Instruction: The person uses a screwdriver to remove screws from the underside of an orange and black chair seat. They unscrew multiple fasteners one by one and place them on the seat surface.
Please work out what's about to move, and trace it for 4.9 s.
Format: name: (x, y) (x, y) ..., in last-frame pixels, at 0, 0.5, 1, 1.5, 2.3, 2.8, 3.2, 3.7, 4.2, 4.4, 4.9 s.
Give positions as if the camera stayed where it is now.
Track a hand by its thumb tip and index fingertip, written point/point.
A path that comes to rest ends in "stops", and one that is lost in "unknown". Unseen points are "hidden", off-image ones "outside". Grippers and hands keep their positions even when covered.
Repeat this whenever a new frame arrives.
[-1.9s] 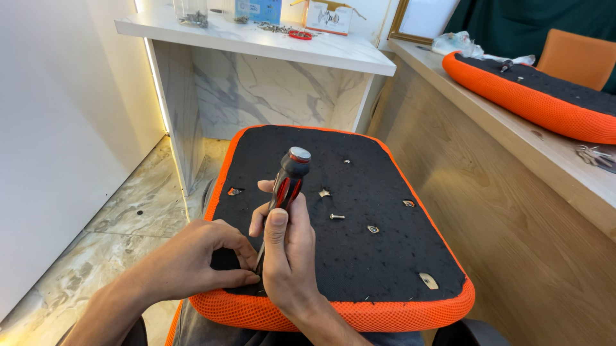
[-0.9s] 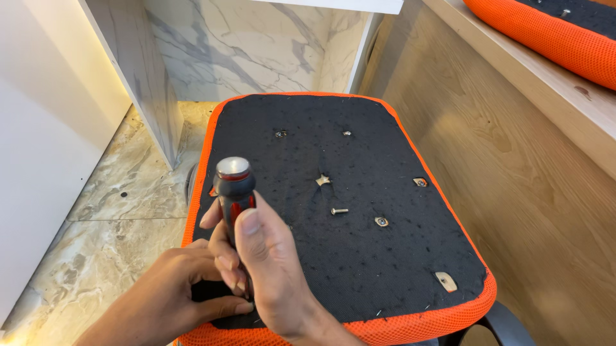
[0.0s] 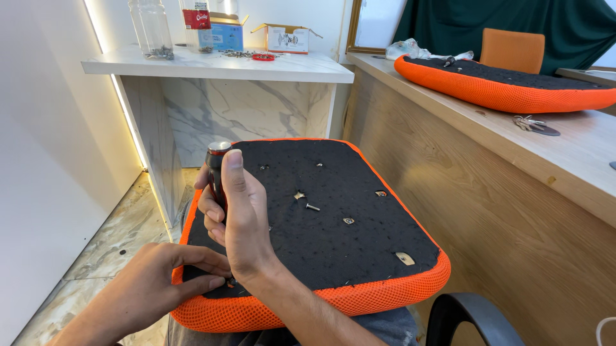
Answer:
red and black screwdriver: (220, 190) (225, 200) (215, 208) (199, 212) (209, 212) (213, 200) (216, 196) (214, 195) (213, 197) (207, 201) (194, 201)
right hand: (241, 156)/(202, 191) (251, 167)/(208, 200) (243, 172)/(197, 209) (224, 179)/(182, 216) (235, 180)/(194, 216) (228, 184)/(197, 195) (220, 194)/(197, 179) (219, 194)/(194, 174) (225, 193)/(193, 182) (224, 195)/(187, 189) (203, 207)/(186, 190)

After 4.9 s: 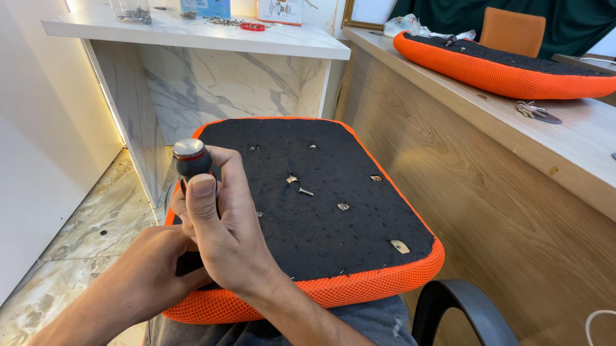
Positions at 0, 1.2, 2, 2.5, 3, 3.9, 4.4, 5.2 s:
red and black screwdriver: (192, 180) (364, 179) (385, 200) (389, 211) (376, 193) (373, 135) (335, 100) (326, 110)
orange and black chair seat: (298, 213) (291, 212) (287, 213) (280, 214) (285, 212) (281, 183) (280, 204) (282, 206)
left hand: (221, 274)/(213, 256) (226, 263)/(189, 215) (226, 197)/(192, 175) (217, 188)/(208, 174) (296, 183)/(285, 155) (324, 168)/(317, 155) (320, 162)/(313, 148) (315, 162)/(312, 151)
right hand: (202, 184)/(183, 170) (347, 162)/(358, 159) (363, 170)/(371, 188) (372, 175)/(373, 198) (357, 161)/(359, 180) (380, 109)/(378, 107) (343, 75)/(336, 74) (338, 83)/(325, 93)

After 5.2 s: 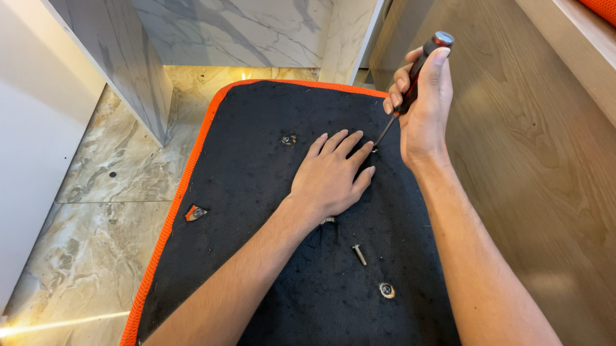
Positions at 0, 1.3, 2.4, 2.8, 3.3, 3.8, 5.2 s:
right hand: (449, 53)/(412, 59) (435, 72)/(406, 74) (415, 107)/(395, 92) (415, 105)/(397, 105) (412, 105)/(393, 102) (412, 107)/(389, 102) (421, 105)/(393, 104)

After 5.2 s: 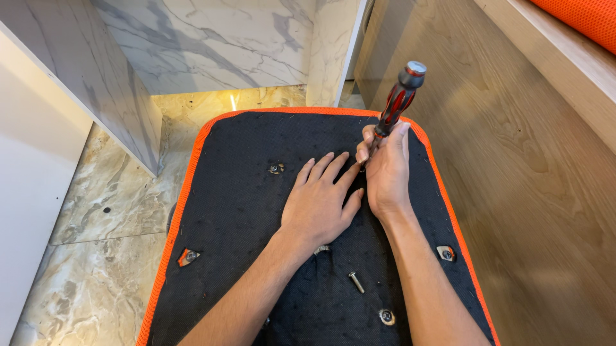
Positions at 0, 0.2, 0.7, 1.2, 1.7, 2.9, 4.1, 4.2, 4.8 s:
red and black screwdriver: (389, 118) (388, 114) (399, 113) (400, 113) (400, 114) (395, 115) (405, 117) stops
right hand: (407, 122)/(380, 122) (393, 122)/(372, 119) (395, 123)/(381, 115) (401, 120)/(384, 116) (404, 126)/(386, 115) (396, 124)/(379, 122) (420, 121)/(389, 116) (420, 124)/(397, 118) (423, 122)/(390, 117)

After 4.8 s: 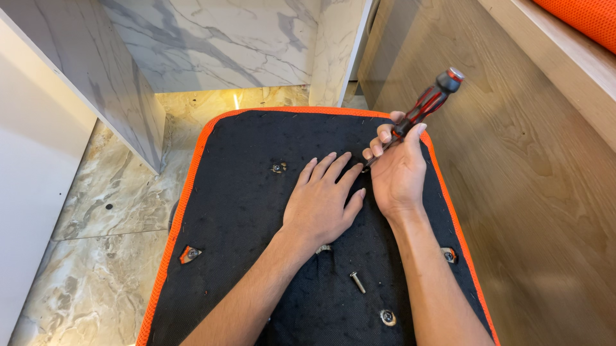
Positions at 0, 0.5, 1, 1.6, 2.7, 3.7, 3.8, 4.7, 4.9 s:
red and black screwdriver: (410, 120) (406, 120) (402, 121) (401, 121) (404, 119) (400, 117) (398, 120) (395, 113) (391, 112)
left hand: (362, 193)/(356, 164) (361, 194)/(357, 164) (362, 194)/(356, 165) (361, 193)/(356, 164) (361, 194)/(357, 165) (377, 179)/(368, 170) (376, 177)/(368, 168) (367, 173)/(362, 166) (367, 172)/(361, 165)
right hand: (427, 124)/(394, 118) (406, 127)/(393, 126) (414, 123)/(390, 118) (422, 125)/(387, 123) (420, 125)/(388, 123) (405, 110)/(398, 102) (427, 108)/(389, 110) (432, 96)/(387, 104) (417, 100)/(388, 105)

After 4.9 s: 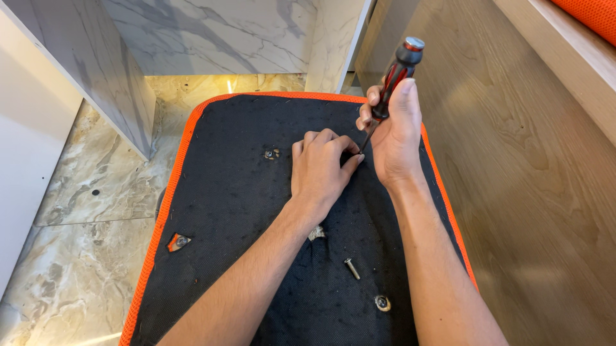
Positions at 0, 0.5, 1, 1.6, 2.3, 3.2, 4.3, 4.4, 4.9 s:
red and black screwdriver: (388, 96) (395, 99) (395, 100) (393, 100) (391, 106) (398, 105) (394, 102) stops
right hand: (416, 84)/(386, 89) (432, 85)/(386, 89) (433, 84)/(385, 93) (424, 88)/(384, 94) (429, 87)/(379, 99) (436, 88)/(388, 94) (421, 91)/(392, 92) (432, 89)/(386, 95) (425, 91)/(390, 93)

